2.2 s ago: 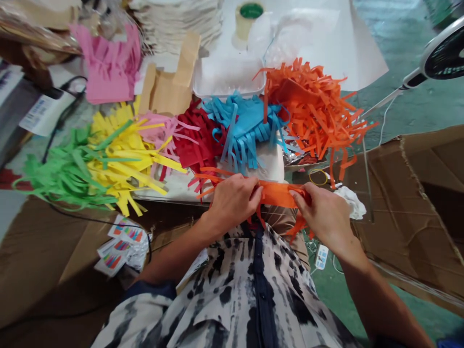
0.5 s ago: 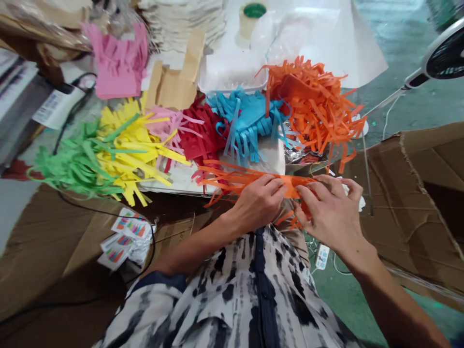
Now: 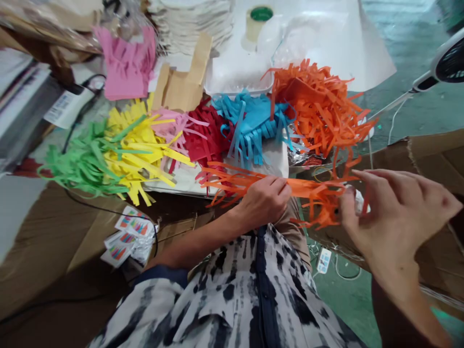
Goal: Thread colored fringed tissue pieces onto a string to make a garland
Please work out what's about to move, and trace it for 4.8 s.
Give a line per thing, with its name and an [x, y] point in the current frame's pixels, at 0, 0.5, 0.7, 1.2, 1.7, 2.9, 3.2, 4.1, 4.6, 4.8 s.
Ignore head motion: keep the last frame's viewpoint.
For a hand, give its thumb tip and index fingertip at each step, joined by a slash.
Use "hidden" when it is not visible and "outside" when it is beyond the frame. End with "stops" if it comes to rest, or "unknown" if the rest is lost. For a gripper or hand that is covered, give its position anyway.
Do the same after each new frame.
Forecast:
left hand: [285, 194]/[286, 192] [282, 194]/[283, 191] [278, 188]/[271, 188] [272, 182]/[265, 182] [272, 186]/[274, 189] [276, 179]/[268, 181] [275, 177]/[268, 178] [281, 178]/[278, 178] [279, 176]/[280, 175] [282, 192]/[284, 187]
right hand: [335, 193]/[341, 180] [307, 197]/[302, 194] [307, 195]/[305, 197] [303, 186]/[310, 195] [308, 200]/[297, 196] [302, 184]/[307, 189] [302, 187]/[298, 184] [298, 183]/[299, 187] [302, 182]/[300, 181] [299, 191]/[293, 186]

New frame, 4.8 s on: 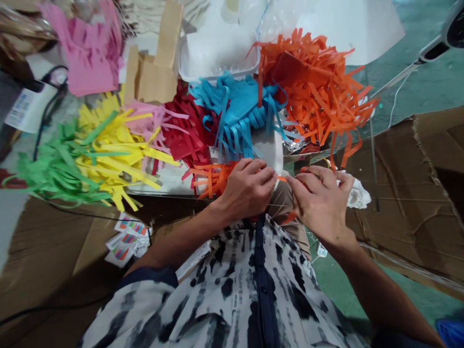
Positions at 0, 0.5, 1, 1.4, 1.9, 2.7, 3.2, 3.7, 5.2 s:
orange fringed tissue piece: [282, 179] [273, 202] [274, 220] [263, 233] [241, 215] [196, 185] [178, 198] [188, 210] [229, 213]
left hand: [275, 187]/[277, 182] [272, 208]/[272, 205] [290, 223]/[287, 212] [289, 213]/[278, 205] [272, 200]/[263, 190] [199, 143]/[206, 149] [179, 156]/[190, 160] [209, 203]/[217, 203] [252, 213]/[246, 204]
right hand: [294, 185]/[286, 180] [285, 208]/[273, 207] [300, 206]/[297, 206] [284, 191]/[284, 192] [267, 182]/[274, 189] [234, 70]/[233, 66] [225, 52]/[224, 49] [223, 199]/[220, 201] [270, 210]/[275, 213]

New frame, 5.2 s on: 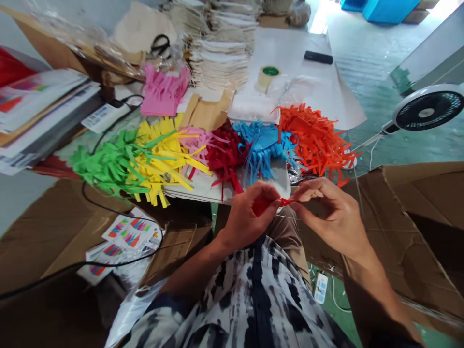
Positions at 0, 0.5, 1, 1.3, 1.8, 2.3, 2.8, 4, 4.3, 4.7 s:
orange fringed tissue piece: [265, 204] [271, 206] [272, 206] [274, 206] [283, 212] [297, 214] [308, 207] hidden hidden hidden
left hand: [283, 203]/[279, 199] [293, 206]/[291, 206] [294, 208]/[291, 196] [294, 204]/[291, 200] [297, 213]/[294, 218] [302, 216]/[290, 231] [321, 208]/[316, 217] [265, 140]/[265, 144] [262, 133]/[262, 129] [251, 138]/[259, 125]
right hand: [294, 204]/[300, 203] [299, 206]/[303, 203] [300, 207]/[307, 207] [301, 207]/[305, 205] [309, 207]/[310, 213] [313, 212]/[315, 219] [325, 200]/[314, 198] [286, 144]/[279, 137] [273, 132]/[270, 135] [273, 120]/[270, 121]

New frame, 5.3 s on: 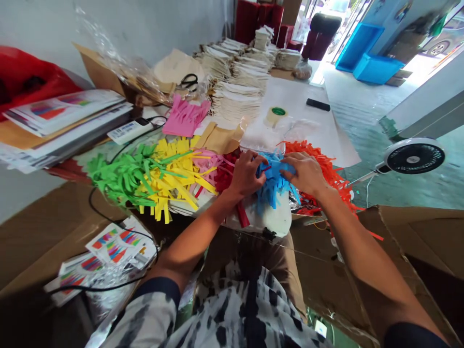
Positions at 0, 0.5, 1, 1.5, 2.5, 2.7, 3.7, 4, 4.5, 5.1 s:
blue fringed tissue piece: [276, 172] [296, 153] [408, 184] [328, 266] [296, 237] [280, 228] [281, 230] [281, 227] [278, 224] [279, 223]
left hand: [263, 173]/[267, 165] [259, 160]/[262, 165] [264, 169]/[273, 161] [328, 237]/[323, 234] [276, 223]/[277, 207] [262, 203]/[259, 189] [270, 244]/[277, 235] [268, 228]/[265, 231] [263, 218]/[256, 224] [284, 244]/[291, 230]
right hand: [281, 170]/[278, 163] [329, 130]/[326, 128] [446, 181]/[463, 166] [341, 253]/[335, 238] [304, 236]/[302, 223] [290, 230]/[291, 214] [299, 245]/[290, 237] [296, 232]/[297, 238] [293, 224]/[301, 234] [294, 224]/[300, 232]

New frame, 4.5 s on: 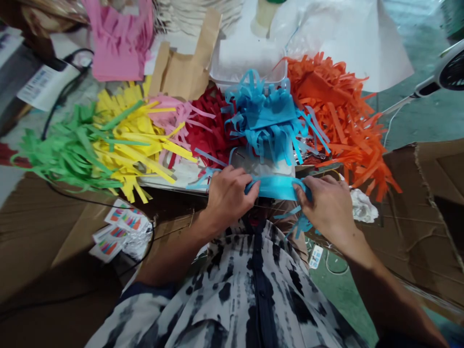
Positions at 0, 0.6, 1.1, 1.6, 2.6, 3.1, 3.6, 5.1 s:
blue fringed tissue piece: [276, 188] [277, 187] [287, 190] [268, 188] [278, 196] [273, 192] [274, 190] [279, 191]
left hand: [257, 183]/[249, 190] [282, 214]/[291, 197] [275, 214]/[283, 195] [225, 200]/[234, 198] [264, 208]/[270, 200] [263, 192]/[256, 191] [260, 187]/[252, 189] [268, 199]/[277, 200]
right hand: [295, 185]/[304, 194] [296, 186]/[303, 193] [362, 201]/[342, 181] [298, 213]/[288, 203] [288, 212]/[285, 204] [287, 201]/[291, 199] [289, 192]/[296, 196] [297, 215]/[280, 203]

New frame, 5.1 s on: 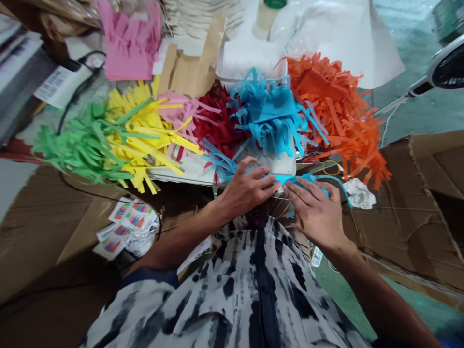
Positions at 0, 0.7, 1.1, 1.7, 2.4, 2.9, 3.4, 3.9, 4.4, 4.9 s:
blue fringed tissue piece: [282, 180] [286, 180] [280, 178] [283, 178] [281, 177] [278, 176] [275, 176] [277, 186] [282, 195] [280, 204]
left hand: [272, 187]/[280, 189] [277, 183]/[276, 183] [269, 178]/[261, 178] [276, 179]/[280, 178] [273, 177]/[270, 178] [272, 175]/[263, 174] [262, 172]/[255, 171] [272, 199]/[276, 188] [286, 203]/[284, 201] [298, 198]/[285, 194]
right hand: [299, 202]/[283, 190] [294, 189]/[292, 184] [297, 179]/[300, 181] [294, 183]/[286, 182] [289, 181]/[288, 179] [289, 175]/[290, 179] [292, 176]/[294, 177] [281, 195]/[276, 191] [293, 194]/[282, 192] [289, 183]/[288, 185]

